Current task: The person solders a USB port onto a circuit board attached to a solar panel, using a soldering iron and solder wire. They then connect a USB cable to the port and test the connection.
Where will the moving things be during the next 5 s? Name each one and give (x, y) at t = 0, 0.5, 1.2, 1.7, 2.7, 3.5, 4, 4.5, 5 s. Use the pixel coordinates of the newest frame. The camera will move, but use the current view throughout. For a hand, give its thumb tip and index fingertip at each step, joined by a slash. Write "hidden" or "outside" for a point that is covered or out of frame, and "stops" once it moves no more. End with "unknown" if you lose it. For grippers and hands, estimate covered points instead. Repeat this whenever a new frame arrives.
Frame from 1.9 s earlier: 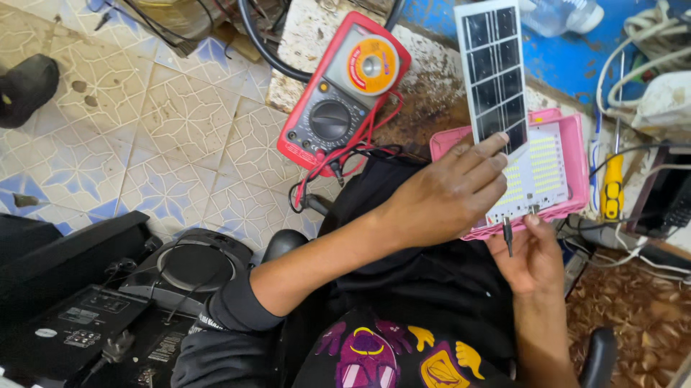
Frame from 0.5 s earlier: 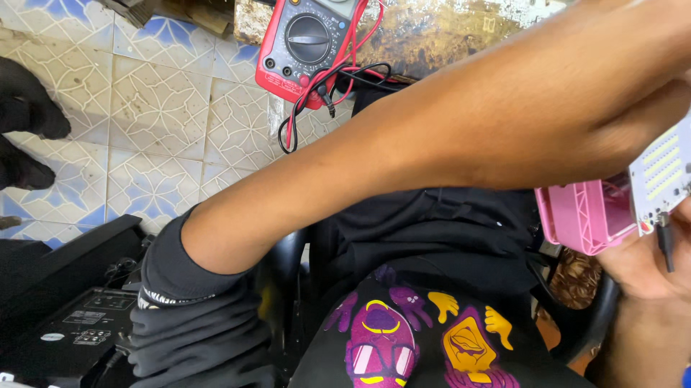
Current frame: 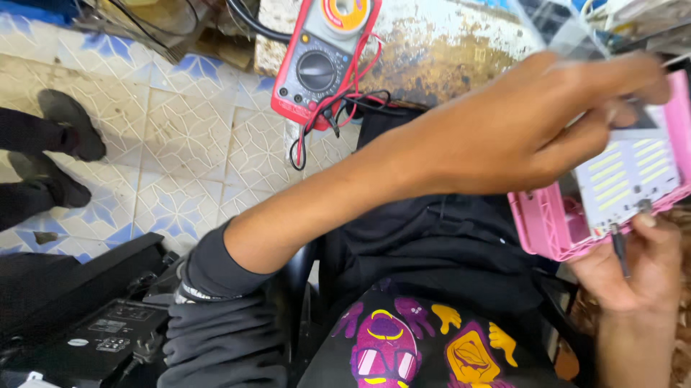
small solar panel: (578, 48) (498, 45) outside (485, 10) stops
white LED circuit board: (624, 172) (514, 131) (475, 82) (491, 77) stops
pink plastic lamp housing: (588, 194) (502, 140) (469, 93) stops
left hand: (602, 128)/(656, 115) (498, 100)/(514, 96) (462, 39)/(486, 31) (471, 85)/(486, 63) (501, 268)/(482, 250) (501, 273)/(502, 281) (512, 102)/(518, 89) (466, 108)/(487, 83) (467, 117)/(473, 85)
right hand: (636, 225)/(616, 167) (530, 177)/(521, 148) (477, 129)/(460, 135) (472, 179)/(460, 163) (567, 233)/(566, 219) (545, 320)/(539, 322) (501, 271)/(519, 279) (500, 238)/(501, 241) (531, 124)/(542, 110)

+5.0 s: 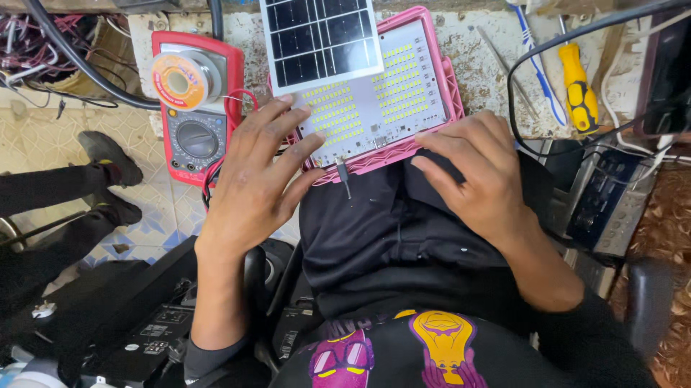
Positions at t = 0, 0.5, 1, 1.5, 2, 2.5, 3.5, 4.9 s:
small solar panel: (321, 38) (321, 38) (321, 38) (321, 38) (318, 50) (319, 35) (319, 5) (331, 16)
white LED circuit board: (367, 99) (357, 97) (355, 99) (362, 99) (359, 90) (368, 72) (373, 84) (395, 104)
red multimeter with leads: (197, 111) (197, 111) (197, 111) (197, 111) (197, 111) (197, 111) (197, 111) (148, 127)
solder wire spool with orange label: (184, 81) (184, 81) (184, 81) (184, 81) (184, 81) (184, 81) (184, 81) (82, 104)
left hand: (325, 175)/(319, 143) (319, 169)/(304, 157) (318, 171)/(304, 163) (316, 174)/(309, 156) (304, 150)/(295, 134) (340, 179)/(322, 167) (368, 180)/(379, 159) (179, 131)/(21, 77)
right hand: (414, 163)/(422, 147) (377, 148)/(378, 133) (377, 144)/(378, 134) (377, 138)/(380, 135) (383, 114)/(385, 112) (394, 86)/(393, 75) (402, 115)/(398, 102) (413, 155)/(411, 152)

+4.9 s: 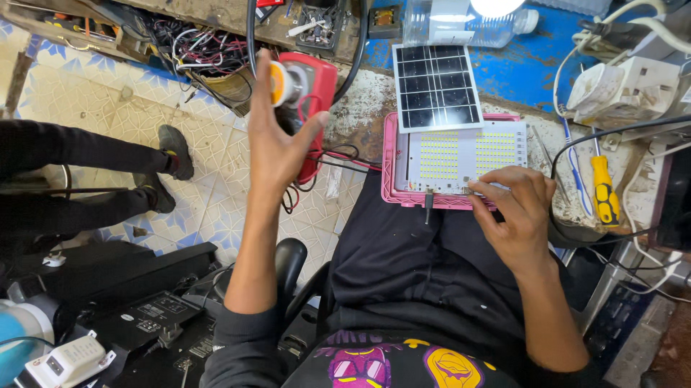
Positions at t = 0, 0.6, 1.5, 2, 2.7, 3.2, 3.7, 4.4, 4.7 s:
red multimeter with leads: (303, 113) (308, 86) (311, 86) (312, 87) (320, 88) (362, 87) (316, 95) stops
solder wire spool with orange label: (283, 84) (291, 66) (311, 60) (311, 61) (320, 63) (360, 65) (313, 64) stops
left hand: (326, 120)/(261, 58) (332, 107)/(272, 48) (343, 106)/(293, 49) (343, 105)/(295, 49) (346, 106)/(302, 52) (384, 121)/(348, 67) (402, 209)/(390, 184) (430, 254)/(429, 257) (425, 250)/(422, 254)
right hand: (473, 196)/(474, 191) (469, 202)/(470, 197) (470, 197)/(471, 182) (472, 195)/(478, 175) (478, 193)/(481, 176) (516, 294)/(532, 277) (523, 311)/(547, 277) (527, 289)/(545, 261) (530, 285)/(539, 264)

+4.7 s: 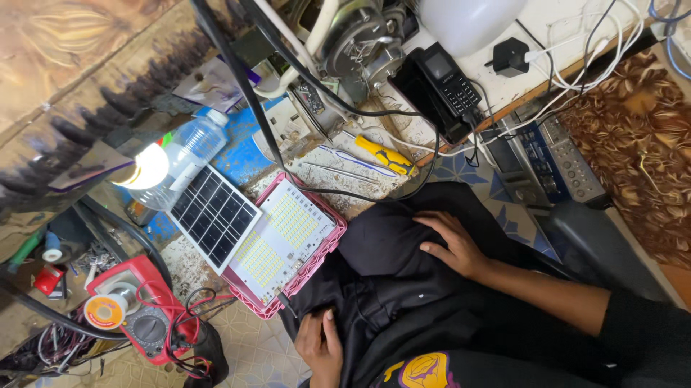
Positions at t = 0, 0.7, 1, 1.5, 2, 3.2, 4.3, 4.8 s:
small solar panel: (214, 218) (214, 218) (214, 218) (214, 218) (214, 218) (214, 218) (200, 224) (214, 209)
clear plastic bottle: (186, 153) (186, 153) (186, 153) (186, 153) (186, 153) (210, 123) (233, 126) (233, 126)
left hand: (326, 321)/(332, 321) (323, 322)/(326, 334) (320, 325)/(321, 333) (310, 327)/(315, 336) (239, 358)/(256, 345) (219, 140)/(205, 130) (181, 248)/(162, 230) (191, 241)/(159, 230)
right hand: (424, 250)/(416, 226) (427, 230)/(420, 223) (431, 222)/(423, 216) (429, 207)/(436, 217) (426, 204)/(442, 217) (418, 211)/(434, 224) (422, 207)/(428, 219) (425, 208)/(431, 220)

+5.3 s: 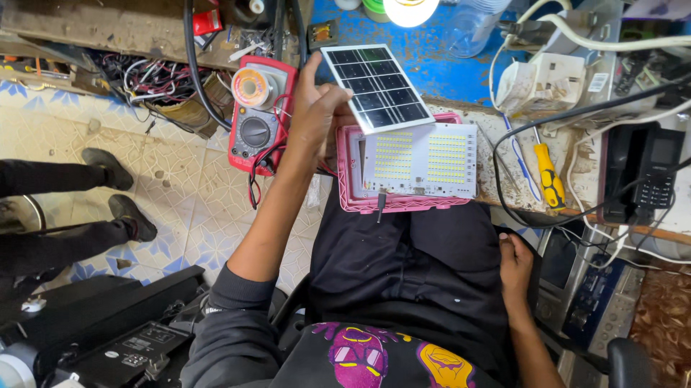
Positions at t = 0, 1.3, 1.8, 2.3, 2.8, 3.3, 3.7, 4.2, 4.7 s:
small solar panel: (377, 87) (354, 80) (367, 72) (352, 71) (356, 80) (346, 72) (348, 72) (353, 69) (358, 66)
white LED circuit board: (419, 160) (414, 153) (433, 141) (453, 123) (441, 139) (432, 124) (433, 122) (426, 121) (426, 116)
left hand: (348, 96)/(319, 60) (333, 97)/(334, 59) (334, 80)/(339, 71) (323, 92)/(329, 64) (342, 91)/(344, 55) (348, 103)/(338, 108) (381, 134)/(384, 131) (397, 138)/(387, 128) (385, 137)/(383, 124)
right hand: (506, 242)/(507, 258) (425, 191)/(403, 118) (443, 175)/(422, 101) (452, 157)/(442, 105) (443, 151)/(429, 111) (447, 149)/(429, 109) (456, 151)/(436, 110) (460, 164)/(439, 113) (460, 162)/(439, 110)

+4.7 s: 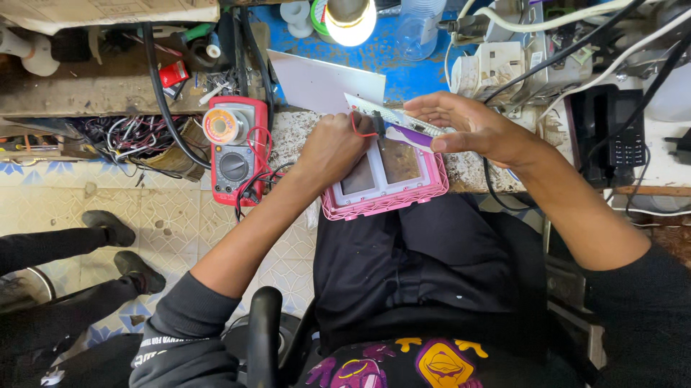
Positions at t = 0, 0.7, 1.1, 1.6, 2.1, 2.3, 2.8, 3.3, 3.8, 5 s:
small solar panel: (324, 84) (327, 82) (318, 119) (322, 129) stops
white LED circuit board: (397, 119) (401, 135) (382, 164) (376, 169) (377, 157) (377, 157) (377, 157) (377, 157) (375, 153) (358, 141)
small metal blade: hidden hidden hidden (306, 188) (368, 230) (367, 229) (364, 227) (376, 197) (366, 201) (345, 203)
left hand: (366, 145)/(361, 133) (331, 138)/(324, 133) (300, 159)/(306, 156) (297, 200)/(309, 198) (359, 239)/(361, 253) (355, 237)/(355, 255) (357, 228)/(365, 234) (367, 227)/(380, 218) (362, 220)/(382, 226) (351, 207)/(359, 238)
right hand: (436, 155)/(409, 110) (425, 181)/(405, 118) (404, 207)/(380, 146) (400, 205)/(373, 147) (374, 228)/(374, 210) (365, 241)/(356, 231) (375, 229)/(374, 223) (383, 196)/(387, 196) (376, 200)/(376, 202) (355, 202)/(351, 201)

